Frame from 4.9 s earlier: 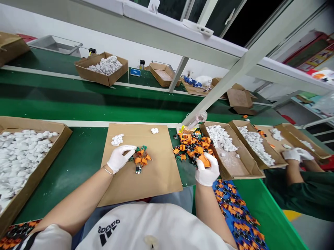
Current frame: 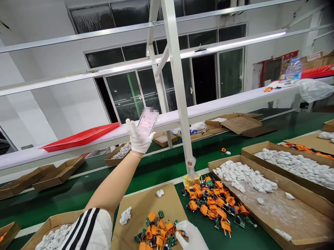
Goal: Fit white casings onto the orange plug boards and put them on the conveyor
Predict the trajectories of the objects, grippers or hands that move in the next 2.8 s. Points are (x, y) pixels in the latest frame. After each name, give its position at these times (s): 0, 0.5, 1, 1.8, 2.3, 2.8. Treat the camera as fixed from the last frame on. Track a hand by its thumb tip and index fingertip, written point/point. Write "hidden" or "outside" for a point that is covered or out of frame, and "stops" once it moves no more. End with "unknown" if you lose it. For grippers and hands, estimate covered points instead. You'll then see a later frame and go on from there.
left hand: (153, 133)/(129, 118) (152, 123)/(135, 113) (127, 151)/(119, 130) (152, 218)/(156, 216) (124, 209)/(123, 206) (154, 199)/(155, 199)

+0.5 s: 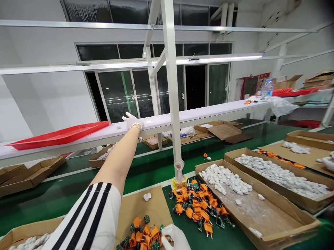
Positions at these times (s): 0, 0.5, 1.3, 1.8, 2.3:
left hand: (145, 124)/(127, 112) (116, 152)/(110, 129) (138, 223)/(142, 220) (107, 214)/(107, 211) (141, 202)/(142, 202)

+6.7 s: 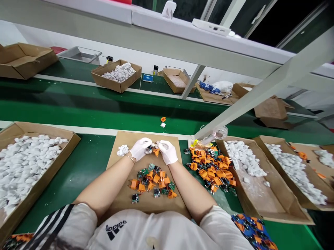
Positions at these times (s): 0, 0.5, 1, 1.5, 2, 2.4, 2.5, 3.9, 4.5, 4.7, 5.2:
orange plug with circuit board: (154, 150) (156, 154) (150, 153) (155, 152) (156, 152) (156, 153) (156, 153) (156, 154) (154, 155) (155, 156) (158, 160)
left hand: (153, 139)/(153, 144) (156, 152)/(155, 145) (156, 147)/(154, 144) (157, 151)/(155, 144) (158, 152)/(155, 146) (158, 153)/(156, 147) (158, 154)/(156, 147) (159, 155)/(155, 148) (159, 157)/(155, 150) (159, 157)/(157, 148) (160, 158)/(159, 148)
right hand: (157, 144)/(160, 143) (160, 146)/(163, 145) (157, 148)/(161, 146) (159, 147)/(159, 143) (160, 145)/(162, 144) (159, 146)/(160, 144) (159, 146)/(161, 143) (161, 147)/(162, 146) (158, 150)/(154, 148) (158, 150)/(155, 147) (155, 154)/(158, 154)

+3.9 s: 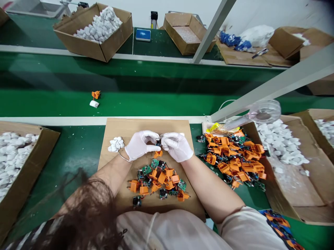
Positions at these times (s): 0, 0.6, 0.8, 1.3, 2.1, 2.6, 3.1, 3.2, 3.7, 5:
orange plug with circuit board: (158, 149) (156, 151) (157, 152) (162, 156) (160, 155) (160, 155) (160, 155) (160, 155) (160, 155) (167, 152)
left hand: (163, 150)/(157, 139) (163, 154)/(158, 143) (163, 154)/(160, 140) (164, 153)/(162, 141) (162, 154)/(163, 141) (163, 154)/(165, 147) (163, 154)/(164, 147) (163, 155)/(164, 148) (163, 155)/(164, 147) (165, 158)/(167, 155)
right hand: (165, 141)/(166, 137) (160, 145)/(156, 139) (161, 144)/(158, 138) (157, 151)/(161, 147) (157, 153)/(155, 148) (158, 154)/(155, 150) (160, 155)/(154, 150) (159, 155)/(155, 151) (160, 154)/(155, 150) (159, 162)/(160, 157)

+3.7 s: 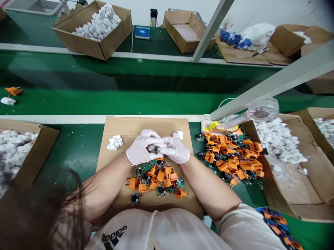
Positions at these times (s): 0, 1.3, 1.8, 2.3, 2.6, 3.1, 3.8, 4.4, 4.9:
orange plug with circuit board: (158, 153) (166, 150) (162, 143) (159, 137) (160, 135) (164, 135) (166, 135) stops
white plug casing: hidden hidden hidden (151, 141) (151, 141) (155, 143) (157, 145) hidden hidden
left hand: (161, 153)/(163, 145) (164, 156)/(166, 153) (165, 157)/(167, 156) (156, 140)/(154, 137) (156, 140)/(155, 136) (158, 143)/(161, 137) (160, 144)/(163, 140) (161, 146)/(165, 146) (161, 147)/(164, 143)
right hand: (159, 152)/(154, 148) (157, 160)/(159, 155) (154, 158)/(159, 156) (158, 146)/(154, 145) (159, 139)/(155, 138) (159, 141)/(158, 146) (159, 140)/(159, 146) (154, 148)/(152, 143) (153, 147)/(152, 143)

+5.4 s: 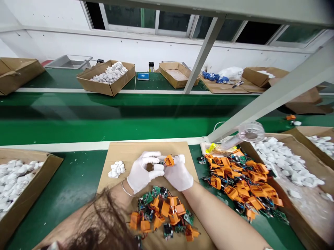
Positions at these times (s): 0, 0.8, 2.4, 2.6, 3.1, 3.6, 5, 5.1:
orange plug with circuit board: (168, 161) (166, 175) (167, 180) (166, 180) (161, 180) (164, 180) stops
left hand: (161, 170)/(159, 163) (163, 172)/(162, 157) (161, 171)/(163, 160) (161, 171)/(165, 161) (160, 172)/(163, 163) (162, 175)/(163, 158) (163, 172)/(165, 161) (163, 172)/(167, 163)
right hand: (174, 155)/(158, 162) (159, 165)/(159, 163) (165, 165)/(162, 171) (164, 164)/(162, 168) (160, 173)/(160, 167) (164, 169)/(160, 164) (160, 166)/(158, 169) (162, 164)/(160, 172)

